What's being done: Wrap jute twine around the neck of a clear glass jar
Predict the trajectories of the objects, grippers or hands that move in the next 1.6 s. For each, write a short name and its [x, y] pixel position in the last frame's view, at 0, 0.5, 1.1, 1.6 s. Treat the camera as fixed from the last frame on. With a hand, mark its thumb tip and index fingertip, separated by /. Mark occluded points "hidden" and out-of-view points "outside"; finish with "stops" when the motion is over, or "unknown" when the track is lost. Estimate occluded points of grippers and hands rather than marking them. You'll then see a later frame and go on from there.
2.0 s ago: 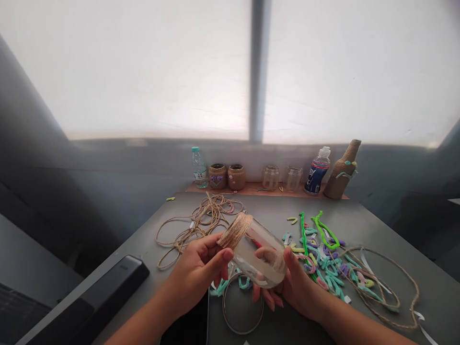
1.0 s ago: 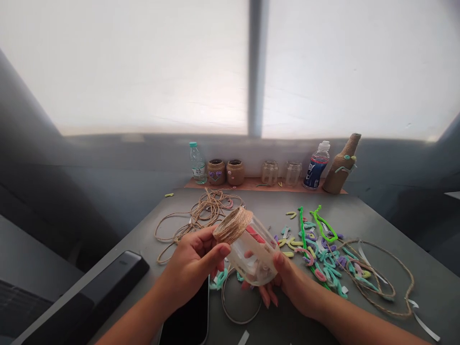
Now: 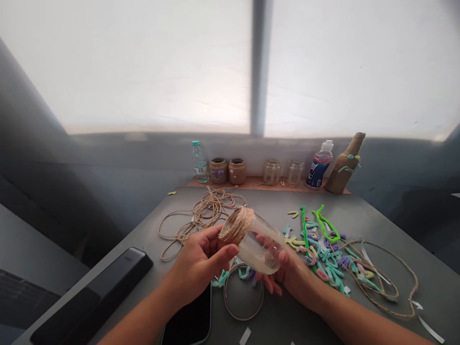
left hand: [241, 247]/[240, 244] [241, 246]/[239, 249] [240, 246]/[237, 250] [237, 245]/[230, 257]

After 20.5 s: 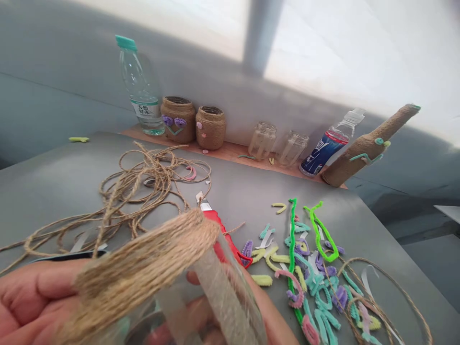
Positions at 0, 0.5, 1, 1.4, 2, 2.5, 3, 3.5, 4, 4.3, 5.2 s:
clear glass jar with twine-wrapped neck: hidden hidden [194, 323] [192, 309] [195, 303] [228, 278] [208, 313] outside [211, 310] [216, 303] [216, 320]
long tangled jute twine: hidden hidden [112, 202] [99, 198] [106, 197] [94, 192] [71, 185] [63, 184] [78, 183] [91, 181] [102, 185]

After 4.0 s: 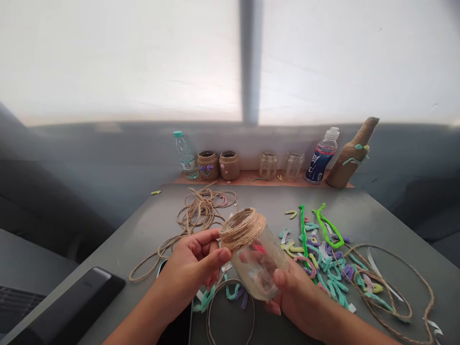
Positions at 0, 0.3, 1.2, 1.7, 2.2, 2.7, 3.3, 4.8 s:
left hand: [231, 250]/[235, 237] [232, 245]/[231, 234] [231, 240]/[231, 236] [236, 242]/[235, 239] [236, 243]/[228, 262] [234, 239]/[224, 269] [234, 235]/[231, 258] [234, 240]/[236, 245]
right hand: [278, 272]/[251, 251] [280, 260]/[250, 251] [281, 248]/[249, 250] [280, 249]/[247, 251] [284, 248]/[247, 244] [283, 245]/[248, 253] [280, 244]/[250, 237] [275, 257]/[250, 241]

